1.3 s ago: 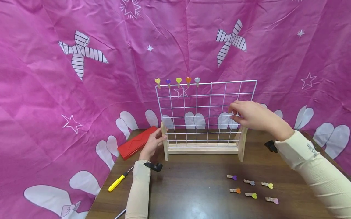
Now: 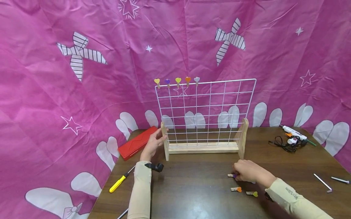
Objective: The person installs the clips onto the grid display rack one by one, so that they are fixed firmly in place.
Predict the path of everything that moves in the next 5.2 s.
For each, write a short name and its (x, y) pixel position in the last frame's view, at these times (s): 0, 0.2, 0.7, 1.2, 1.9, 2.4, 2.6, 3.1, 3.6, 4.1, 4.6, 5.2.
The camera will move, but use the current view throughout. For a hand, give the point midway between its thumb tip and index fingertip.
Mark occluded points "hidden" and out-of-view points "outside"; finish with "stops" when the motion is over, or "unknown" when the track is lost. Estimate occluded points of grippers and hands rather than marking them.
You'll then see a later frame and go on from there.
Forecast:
purple heart wooden clip: (233, 176) (232, 176) (231, 176) (227, 157) (217, 93) (206, 80) stops
right hand: (235, 178) (235, 177) (233, 177) (228, 155) (220, 91) (209, 76) (209, 77) (209, 75) (227, 87) (243, 108) (248, 141) (250, 174)

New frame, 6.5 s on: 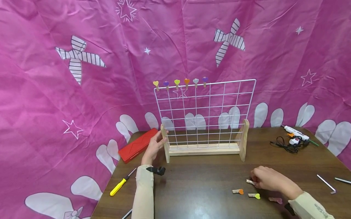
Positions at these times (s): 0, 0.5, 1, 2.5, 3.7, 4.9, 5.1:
white heart wooden clip: (251, 182) (242, 169) (234, 138) (215, 79) stops
right hand: (254, 184) (244, 168) (236, 137) (217, 76) (225, 78) (261, 154) (264, 167)

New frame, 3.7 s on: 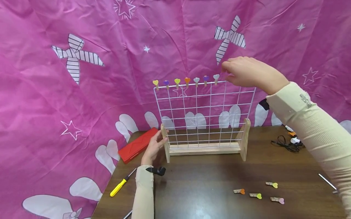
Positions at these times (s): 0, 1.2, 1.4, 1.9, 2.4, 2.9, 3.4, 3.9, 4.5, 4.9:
yellow heart wooden clip: (272, 184) (272, 184) (272, 184) (274, 184) (276, 184) (274, 182) (266, 170) (258, 140) (240, 85) (229, 77)
right hand: (225, 77) (261, 153) (265, 167) (271, 183) (276, 187) (278, 185) (267, 169) (259, 138) (243, 82) (231, 75)

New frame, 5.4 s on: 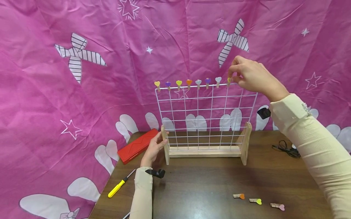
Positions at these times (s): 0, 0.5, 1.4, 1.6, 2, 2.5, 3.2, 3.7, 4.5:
orange heart wooden clip: (239, 196) (239, 196) (239, 196) (239, 196) (239, 196) (240, 196) (235, 196) (236, 175) (243, 102)
right hand: (232, 79) (236, 81) (244, 150) (240, 168) (239, 191) (242, 200) (238, 197) (236, 174) (246, 99)

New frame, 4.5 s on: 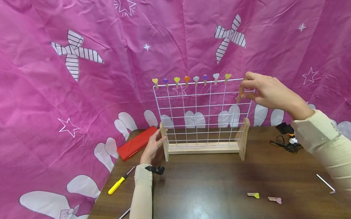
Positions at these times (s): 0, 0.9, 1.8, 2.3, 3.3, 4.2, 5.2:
orange heart wooden clip: (240, 99) (238, 76) stops
lime-yellow heart wooden clip: (253, 195) (253, 195) (253, 195) (253, 195) (253, 195) (251, 192) (244, 159)
right hand: (243, 96) (237, 76) (252, 103) (254, 148) (253, 199) (253, 195) (248, 159)

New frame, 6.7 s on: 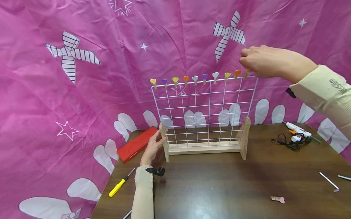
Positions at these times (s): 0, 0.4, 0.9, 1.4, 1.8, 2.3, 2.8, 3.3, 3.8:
right hand: (247, 69) (246, 70) (256, 73) (271, 104) (284, 141) (282, 176) (276, 195) (281, 202) (280, 202)

